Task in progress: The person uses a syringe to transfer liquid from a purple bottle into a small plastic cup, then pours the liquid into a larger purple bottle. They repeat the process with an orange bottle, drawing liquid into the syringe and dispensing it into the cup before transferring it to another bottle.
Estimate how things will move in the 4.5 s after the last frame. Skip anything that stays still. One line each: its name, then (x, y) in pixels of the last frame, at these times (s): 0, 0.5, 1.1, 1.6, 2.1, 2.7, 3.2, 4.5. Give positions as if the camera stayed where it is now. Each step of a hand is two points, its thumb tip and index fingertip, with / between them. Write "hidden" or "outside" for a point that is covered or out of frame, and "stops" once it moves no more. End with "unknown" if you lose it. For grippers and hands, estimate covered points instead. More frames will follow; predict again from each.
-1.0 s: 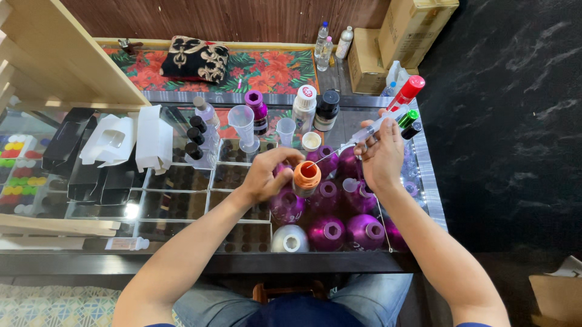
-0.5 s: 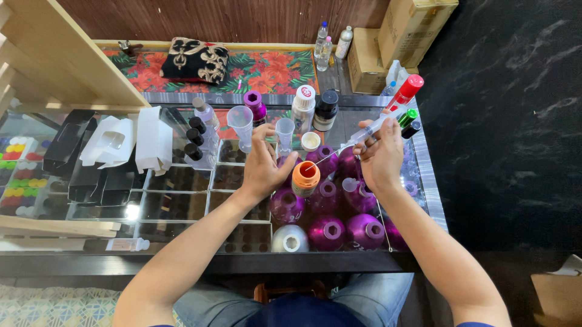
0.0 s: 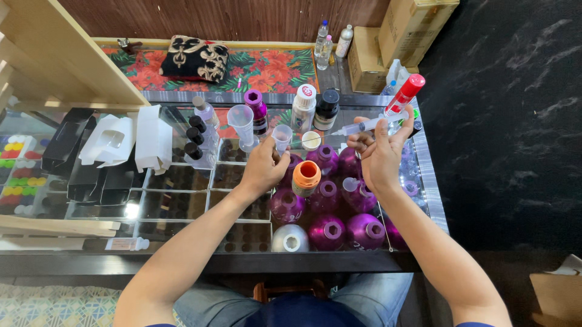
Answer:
left hand: (289, 155)/(282, 154) (287, 155)/(286, 142) stops

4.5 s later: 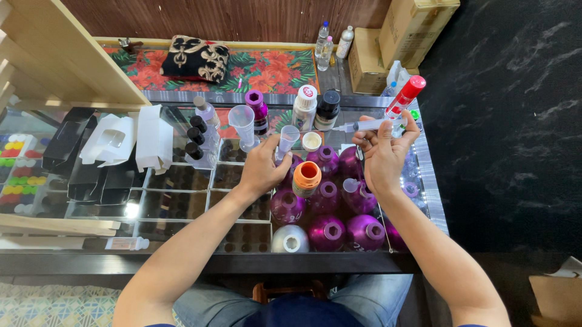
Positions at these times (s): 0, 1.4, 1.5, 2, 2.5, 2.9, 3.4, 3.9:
left hand: (289, 156)/(287, 142) (307, 195)/(312, 159) (312, 199)/(315, 161) (307, 195)/(307, 168) (306, 196)/(307, 168) (306, 196)/(306, 168) (305, 196)/(303, 170) (306, 195)/(301, 171)

